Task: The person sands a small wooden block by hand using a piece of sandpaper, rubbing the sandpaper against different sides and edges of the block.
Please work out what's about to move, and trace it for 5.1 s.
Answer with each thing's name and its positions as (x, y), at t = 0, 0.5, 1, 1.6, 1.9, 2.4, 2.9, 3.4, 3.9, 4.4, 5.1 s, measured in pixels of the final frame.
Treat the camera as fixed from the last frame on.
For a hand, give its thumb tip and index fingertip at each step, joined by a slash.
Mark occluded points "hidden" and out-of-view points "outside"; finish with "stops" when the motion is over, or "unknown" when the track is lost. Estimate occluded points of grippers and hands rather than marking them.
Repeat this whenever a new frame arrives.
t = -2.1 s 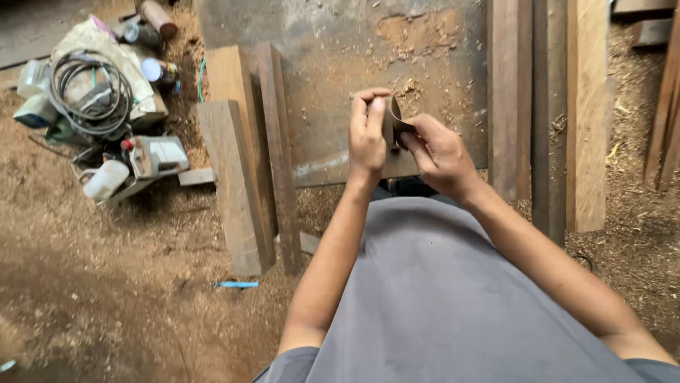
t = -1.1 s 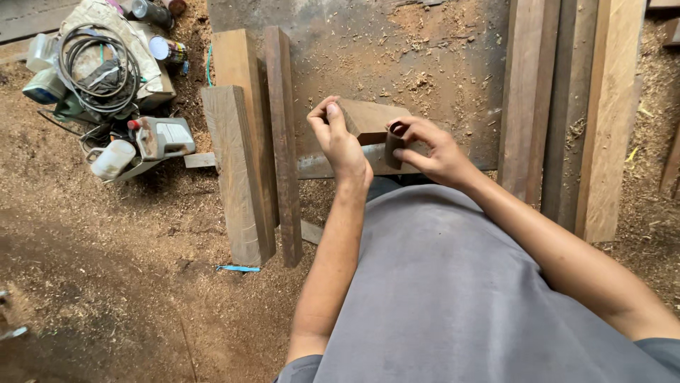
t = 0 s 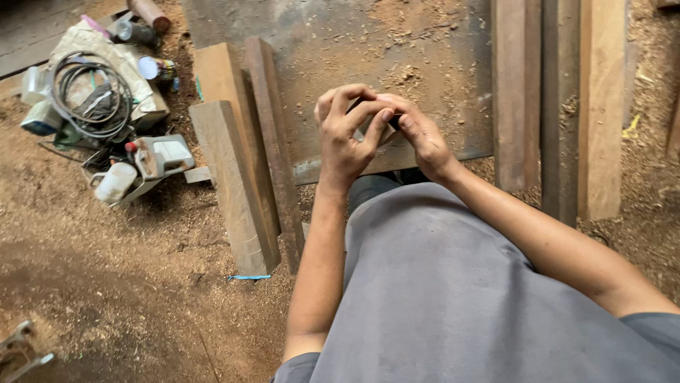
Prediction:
small wooden block: (372, 124) (388, 128) (380, 121) (357, 124) (354, 123) (353, 121) (368, 128) (376, 151) (350, 171) (358, 147) (357, 157)
curled piece of dark sandpaper: (389, 117) (401, 119) (400, 126) (369, 138) (372, 130) (363, 128) (383, 110) (385, 130) (342, 156) (327, 167) (343, 160)
left hand: (387, 114)/(384, 107) (380, 106)/(385, 97) (348, 104)/(363, 87) (305, 114)/(316, 98) (315, 112)/(325, 98) (317, 110)/(329, 99) (388, 148)/(352, 115) (392, 158)/(366, 144) (355, 181)/(339, 164) (344, 177)/(334, 167) (347, 185)/(332, 168)
right hand: (405, 121)/(381, 102) (405, 144)/(391, 93) (386, 149)/(387, 96) (364, 161)/(358, 109) (365, 154)/(361, 99) (366, 141)/(359, 106) (388, 107)/(375, 85) (395, 124)/(365, 114) (357, 155)/(334, 142) (346, 169)/(328, 155) (354, 157)/(339, 146)

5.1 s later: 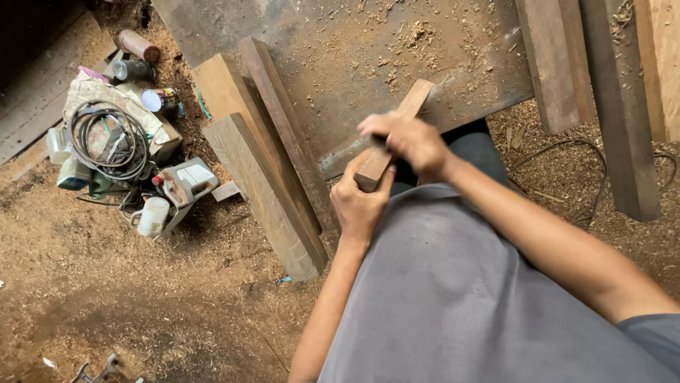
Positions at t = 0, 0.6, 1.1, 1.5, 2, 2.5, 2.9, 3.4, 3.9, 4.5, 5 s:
small wooden block: (395, 132) (391, 123) (374, 124) (368, 119) (370, 116) (372, 108) (369, 111) (369, 116) (362, 114) (361, 121) (364, 138)
curled piece of dark sandpaper: (380, 139) (377, 136) (385, 112) (385, 107) (390, 99) (350, 121) (403, 100) (388, 98) (372, 113) (368, 122) (375, 133)
left hand: (391, 166)/(369, 151) (385, 155)/(363, 145) (360, 131)/(345, 121) (324, 119)/(311, 95) (334, 107)/(337, 92) (320, 115)/(314, 94) (321, 115)/(305, 87) (335, 113)/(330, 92) (342, 110)/(331, 83) (339, 114)/(330, 87) (340, 122)/(348, 100)
right hand: (393, 133)/(371, 125) (391, 125)/(365, 118) (393, 103)/(373, 86) (391, 95)/(374, 78) (389, 93)/(388, 99) (347, 91)/(350, 102) (404, 84)/(402, 92) (388, 98)/(380, 99) (381, 101)/(375, 105) (387, 125)/(375, 116) (389, 143)/(376, 129)

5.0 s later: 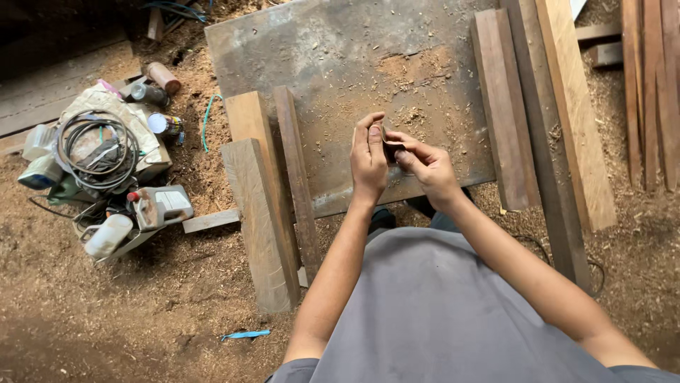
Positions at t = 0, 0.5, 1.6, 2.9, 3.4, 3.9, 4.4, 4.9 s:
small wooden block: (387, 145) (399, 138) (418, 123) (399, 106) (395, 114) (398, 128) (408, 125) (407, 121)
curled piece of dark sandpaper: (392, 148) (420, 153) (427, 132) (410, 119) (415, 130) (403, 131) (406, 136) (409, 131)
left hand: (373, 127)/(379, 115) (369, 123)/(380, 117) (413, 108)/(417, 95) (385, 89)/(387, 78) (371, 100)/(386, 82) (379, 117)/(382, 102) (382, 120)/(385, 116) (385, 114)/(388, 114)
right hand: (402, 157)/(392, 146) (424, 149)/(418, 148) (436, 139)/(430, 133) (415, 143)/(420, 133) (414, 146)/(416, 129) (399, 155)/(391, 108) (402, 158)/(392, 113) (402, 152)/(394, 110)

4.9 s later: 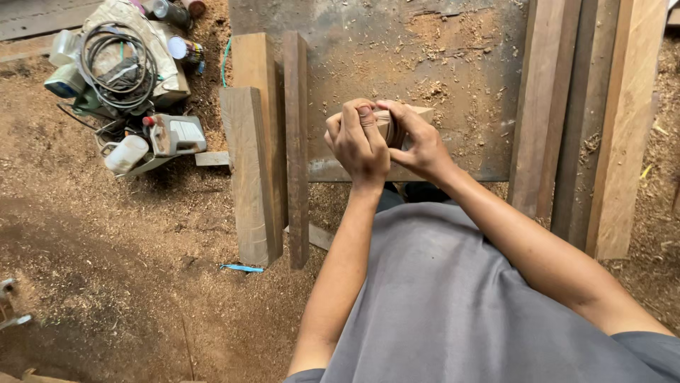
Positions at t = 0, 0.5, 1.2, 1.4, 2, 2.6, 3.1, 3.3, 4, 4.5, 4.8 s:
small wooden block: (389, 122) (383, 142) (367, 143) (366, 153) (361, 142) (354, 138) (360, 158) (395, 170) (434, 181) (408, 180) (412, 178)
curled piece of dark sandpaper: (395, 131) (409, 142) (381, 164) (376, 165) (384, 148) (384, 146) (411, 161) (415, 170) (436, 180) (429, 188) (440, 189)
left hand: (364, 110)/(372, 110) (372, 127)/(368, 135) (360, 152)/(363, 153) (361, 140)/(367, 143) (356, 125)/(360, 119) (356, 158)/(357, 129) (354, 179)/(352, 149) (347, 181)/(346, 152) (420, 193)/(431, 160) (411, 183)/(420, 158) (407, 181)/(415, 157)
right hand: (384, 151)/(384, 105) (399, 155)/(398, 115) (366, 181)/(377, 137) (362, 180)/(367, 133) (369, 161)/(375, 121) (375, 167)/(376, 124) (404, 172)/(403, 137) (430, 183)/(410, 155) (413, 191)/(410, 146) (404, 193)/(403, 151) (401, 203)/(419, 150)

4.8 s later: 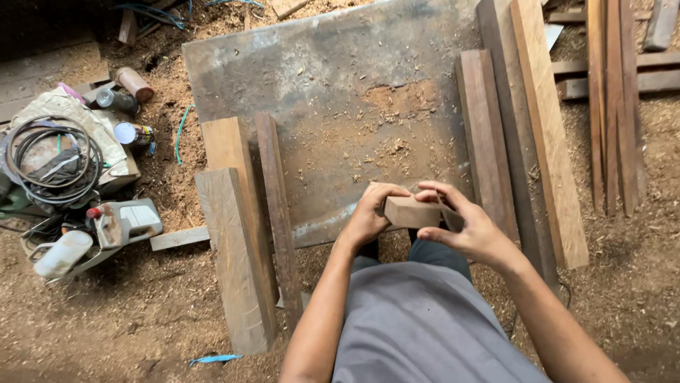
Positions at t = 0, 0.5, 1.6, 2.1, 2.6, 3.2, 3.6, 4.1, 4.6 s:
small wooden block: (413, 212) (411, 198) (364, 211) (380, 206) (382, 184) (392, 177) (387, 182) (389, 183) (394, 174)
curled piece of dark sandpaper: (450, 216) (448, 197) (385, 200) (383, 189) (385, 177) (386, 184) (387, 177) (397, 170) (397, 171)
left hand: (403, 216)/(406, 193) (418, 223)/(397, 175) (374, 221)/(345, 189) (400, 216)/(359, 185) (366, 180)/(360, 178) (361, 182)/(364, 173) (355, 187)/(360, 179) (392, 195)/(352, 158) (394, 202)/(375, 162)
right hand: (419, 236)/(420, 185) (422, 202)/(424, 182) (378, 195)/(368, 176) (392, 182)/(370, 171) (390, 176)/(383, 170) (406, 195)/(395, 187) (396, 185)/(388, 178) (397, 166)/(388, 162) (413, 180)/(407, 176)

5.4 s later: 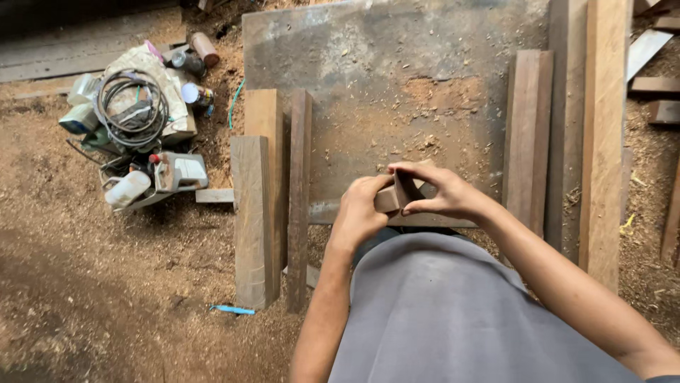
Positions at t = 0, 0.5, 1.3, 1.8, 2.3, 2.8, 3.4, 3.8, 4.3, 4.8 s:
small wooden block: (393, 197) (389, 187) (399, 182) (400, 181) (402, 181) (396, 183) (388, 188) (392, 184) (419, 169) (412, 173)
curled piece of dark sandpaper: (406, 190) (405, 185) (394, 186) (394, 187) (402, 187) (414, 181) (404, 179) (414, 175) (399, 188) (397, 187)
left hand: (386, 211)/(392, 178) (383, 192)/(383, 173) (379, 198)/(372, 182) (378, 197)/(372, 180) (383, 197)/(378, 180) (383, 200)/(377, 181) (381, 199)/(373, 184) (380, 202)/(368, 184) (388, 197)/(377, 177) (383, 192)/(374, 177)
right hand: (408, 214)/(393, 167) (404, 209)/(399, 164) (397, 209)/(387, 166) (393, 209)/(382, 165) (398, 209)/(389, 163) (407, 200)/(398, 157) (404, 199)/(392, 158) (410, 195)/(402, 154) (400, 211)/(391, 164) (402, 208)/(388, 166)

